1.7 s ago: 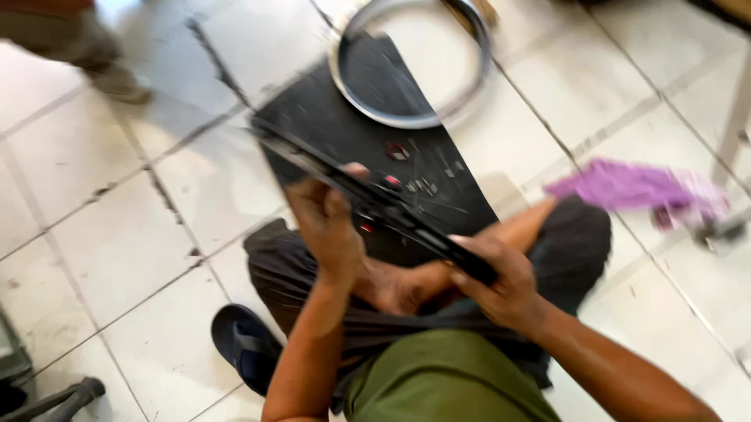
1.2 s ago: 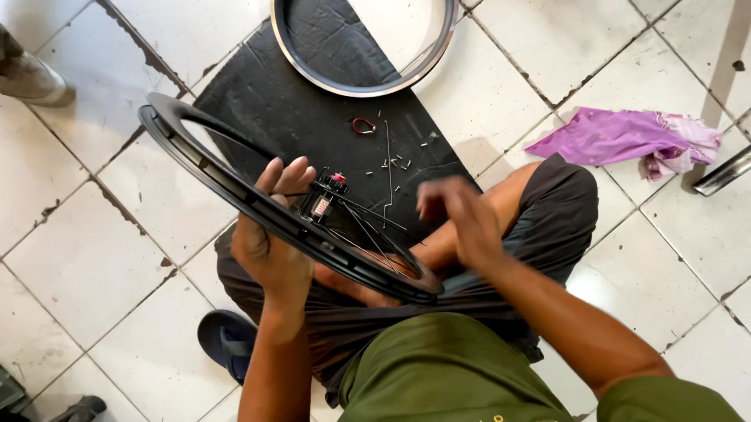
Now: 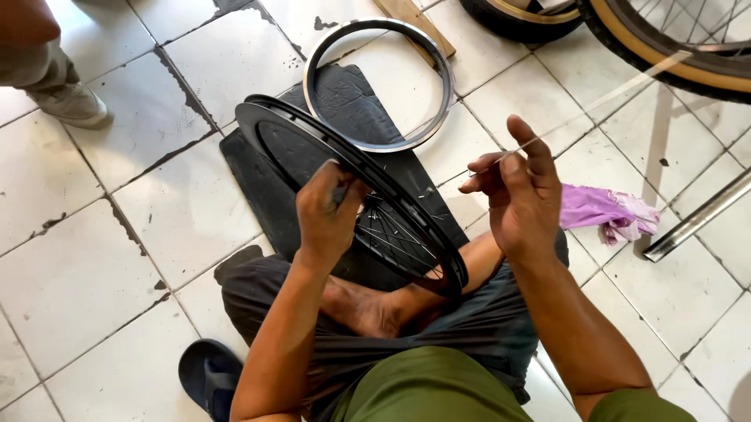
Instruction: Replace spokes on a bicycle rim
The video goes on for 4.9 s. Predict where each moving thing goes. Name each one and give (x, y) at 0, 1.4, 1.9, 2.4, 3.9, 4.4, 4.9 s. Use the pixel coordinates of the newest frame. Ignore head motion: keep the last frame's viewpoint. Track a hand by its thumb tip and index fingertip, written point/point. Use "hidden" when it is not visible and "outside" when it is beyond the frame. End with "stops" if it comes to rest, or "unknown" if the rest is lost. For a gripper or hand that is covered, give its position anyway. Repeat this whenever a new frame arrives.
black bicycle wheel with hub and spokes: (352, 197) (374, 200) (367, 209) (393, 226) (365, 219) (339, 207) (336, 205)
bent silver spoke tool: (581, 114) (572, 219) (461, 135) (570, 257) (599, 256) (493, 209) (483, 225)
left hand: (362, 175)/(355, 184) (398, 217)/(405, 214) (394, 218)/(401, 215) (413, 247)/(431, 238) (415, 235)/(422, 225) (413, 207)/(404, 212) (399, 214)/(401, 208)
right hand: (510, 159)/(508, 130) (447, 209)/(436, 196) (420, 214)/(416, 206) (459, 259)/(455, 249) (453, 236)/(447, 231) (440, 209)/(439, 204) (429, 216)/(431, 209)

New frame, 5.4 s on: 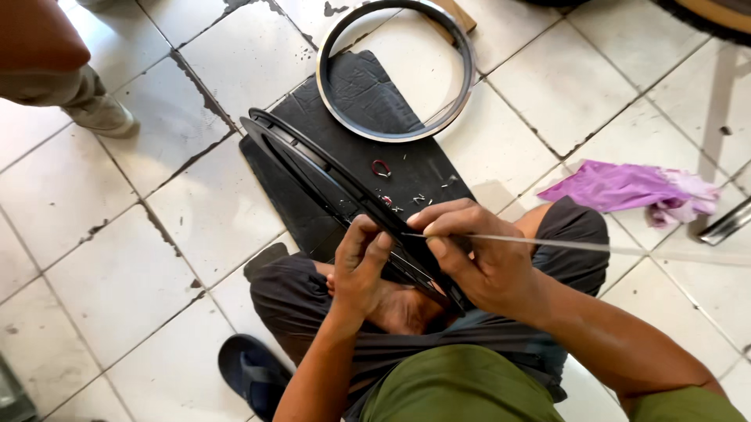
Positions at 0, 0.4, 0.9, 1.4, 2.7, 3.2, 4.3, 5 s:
black bicycle wheel with hub and spokes: (356, 213) (364, 212) (358, 212) (343, 220) (336, 224) (338, 225) (333, 225) (329, 228)
bent silver spoke tool: (563, 244) (585, 270) (570, 255) (564, 233) (564, 219) (567, 237) (560, 208) (552, 234)
left hand: (387, 232)/(392, 231) (387, 234)/(385, 235) (386, 234)/(385, 229) (390, 230)/(383, 223) (395, 229)/(395, 225) (386, 234)/(383, 231) (381, 232)/(383, 230) (381, 238)/(377, 240)
right hand: (429, 238)/(429, 232) (437, 242)/(429, 237) (415, 234)/(410, 232) (405, 233)/(400, 229) (414, 233)/(417, 225) (400, 240)/(399, 235) (402, 235)/(398, 230) (400, 252)/(399, 244)

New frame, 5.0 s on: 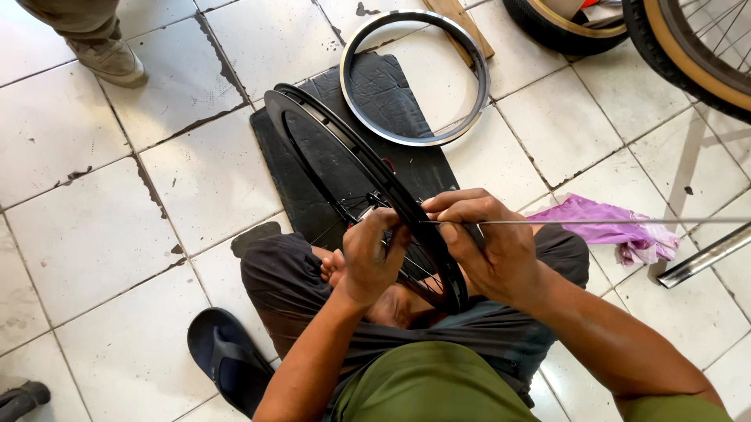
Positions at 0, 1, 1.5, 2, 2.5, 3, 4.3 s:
black bicycle wheel with hub and spokes: (366, 199) (382, 195) (394, 190) (398, 194) (384, 197) (365, 198) (363, 203)
bent silver spoke tool: (593, 222) (591, 159) (543, 245) (472, 186) (530, 299) (545, 314) (543, 323)
small silver spoke nipple: hidden hidden hidden (434, 208) (458, 263) hidden (436, 256)
left hand: (406, 221)/(402, 222) (420, 218)/(429, 226) (427, 215)/(431, 230) (417, 234)/(423, 226) (389, 225)/(396, 205) (318, 144)/(322, 151) (399, 233)/(404, 221)
right hand: (444, 225)/(441, 219) (491, 196)/(483, 196) (444, 216)/(440, 215) (432, 210)/(435, 218) (489, 268)/(452, 275) (471, 273)/(439, 276) (458, 289)/(446, 289)

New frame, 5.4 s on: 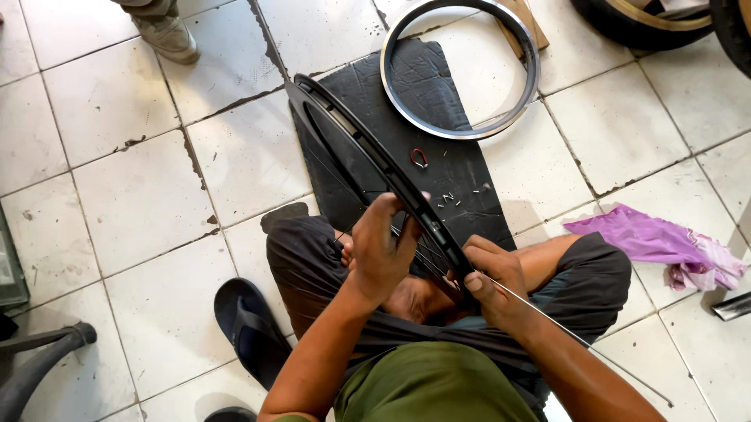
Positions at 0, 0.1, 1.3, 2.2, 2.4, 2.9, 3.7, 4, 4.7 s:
black bicycle wheel with hub and spokes: (381, 191) (379, 194) (382, 196) (395, 197) (400, 195) (400, 190) (393, 198) (386, 196) (378, 202)
bent silver spoke tool: (563, 328) (565, 330) (567, 333) (646, 216) (658, 230) (631, 207) (644, 222) (647, 170) (578, 264)
small silver spoke nipple: hidden hidden hidden (506, 233) (502, 232) (454, 205) hidden hidden (444, 235)
left hand: (420, 208)/(418, 208) (415, 211)/(419, 207) (414, 213)/(429, 202) (424, 231)/(431, 224) (423, 230)/(427, 221) (431, 227)/(430, 220) (432, 225)/(435, 220) (441, 219)/(440, 216) (426, 234)/(420, 232)
right hand: (470, 280)/(459, 284) (472, 277)/(453, 281) (469, 282)/(463, 287) (552, 220)/(539, 203) (566, 232)/(548, 209) (469, 212)/(454, 195) (456, 216)/(451, 203) (465, 213)/(475, 211) (458, 244)/(453, 233)

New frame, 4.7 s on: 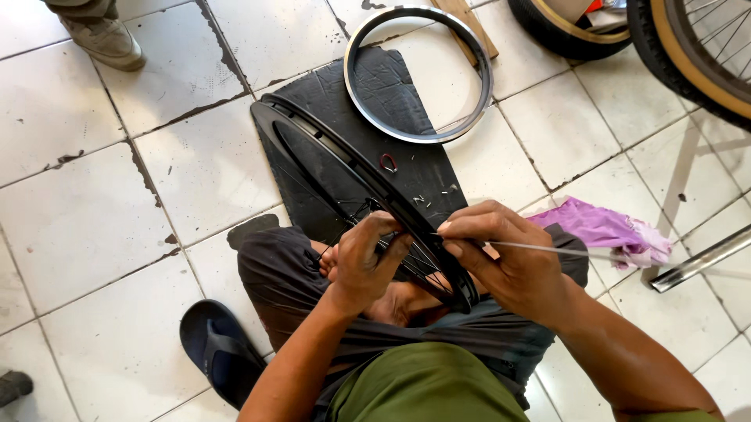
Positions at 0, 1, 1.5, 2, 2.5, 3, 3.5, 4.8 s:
black bicycle wheel with hub and spokes: (365, 205) (393, 200) (392, 195) (383, 198) (372, 192) (370, 188) (376, 182) (376, 188)
bent silver spoke tool: (563, 251) (615, 285) (624, 287) (628, 234) (619, 220) (618, 221) (628, 172) (634, 220)
small silver spoke nipple: (435, 233) (463, 237) hidden hidden hidden hidden hidden hidden
left hand: (412, 234)/(406, 233) (417, 241)/(422, 236) (426, 241)/(421, 238) (436, 223)/(430, 230) (436, 213)/(439, 212) (441, 209)/(438, 206) (441, 207)/(444, 207) (442, 211)/(437, 202)
right hand: (449, 241)/(444, 231) (487, 250)/(476, 242) (471, 237)/(466, 234) (470, 224)/(467, 220) (472, 213)/(475, 207) (470, 207)/(474, 191) (480, 194)/(470, 169) (475, 207)/(486, 205)

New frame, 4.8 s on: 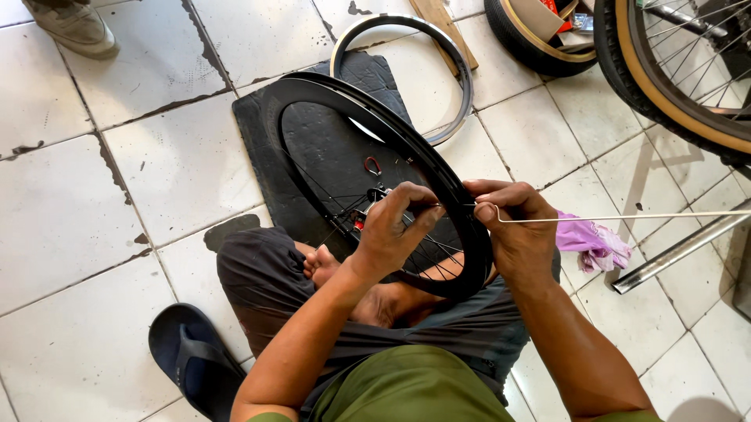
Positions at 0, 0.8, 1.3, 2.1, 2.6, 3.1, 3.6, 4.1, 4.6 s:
black bicycle wheel with hub and spokes: (377, 185) (372, 188) (373, 186) (378, 188) (381, 191) (388, 187) (375, 185) (378, 183) (396, 180)
bent silver spoke tool: (622, 217) (615, 184) (624, 198) (617, 190) (551, 134) (485, 102) (424, 117) (421, 116) (439, 103)
left hand: (440, 209)/(436, 200) (438, 209)/(439, 200) (440, 208)/(444, 201) (446, 212)/(440, 202) (439, 209)/(441, 202) (425, 188)/(430, 182) (405, 184)/(409, 181) (411, 186)/(414, 181) (317, 242)/(315, 223)
right hand: (474, 205)/(484, 203) (476, 206)/(479, 204) (468, 206)/(466, 194) (508, 198)/(507, 193) (474, 191)/(470, 188) (439, 189)/(441, 186) (419, 176)/(413, 178) (415, 176)/(401, 179) (427, 184)/(404, 189)

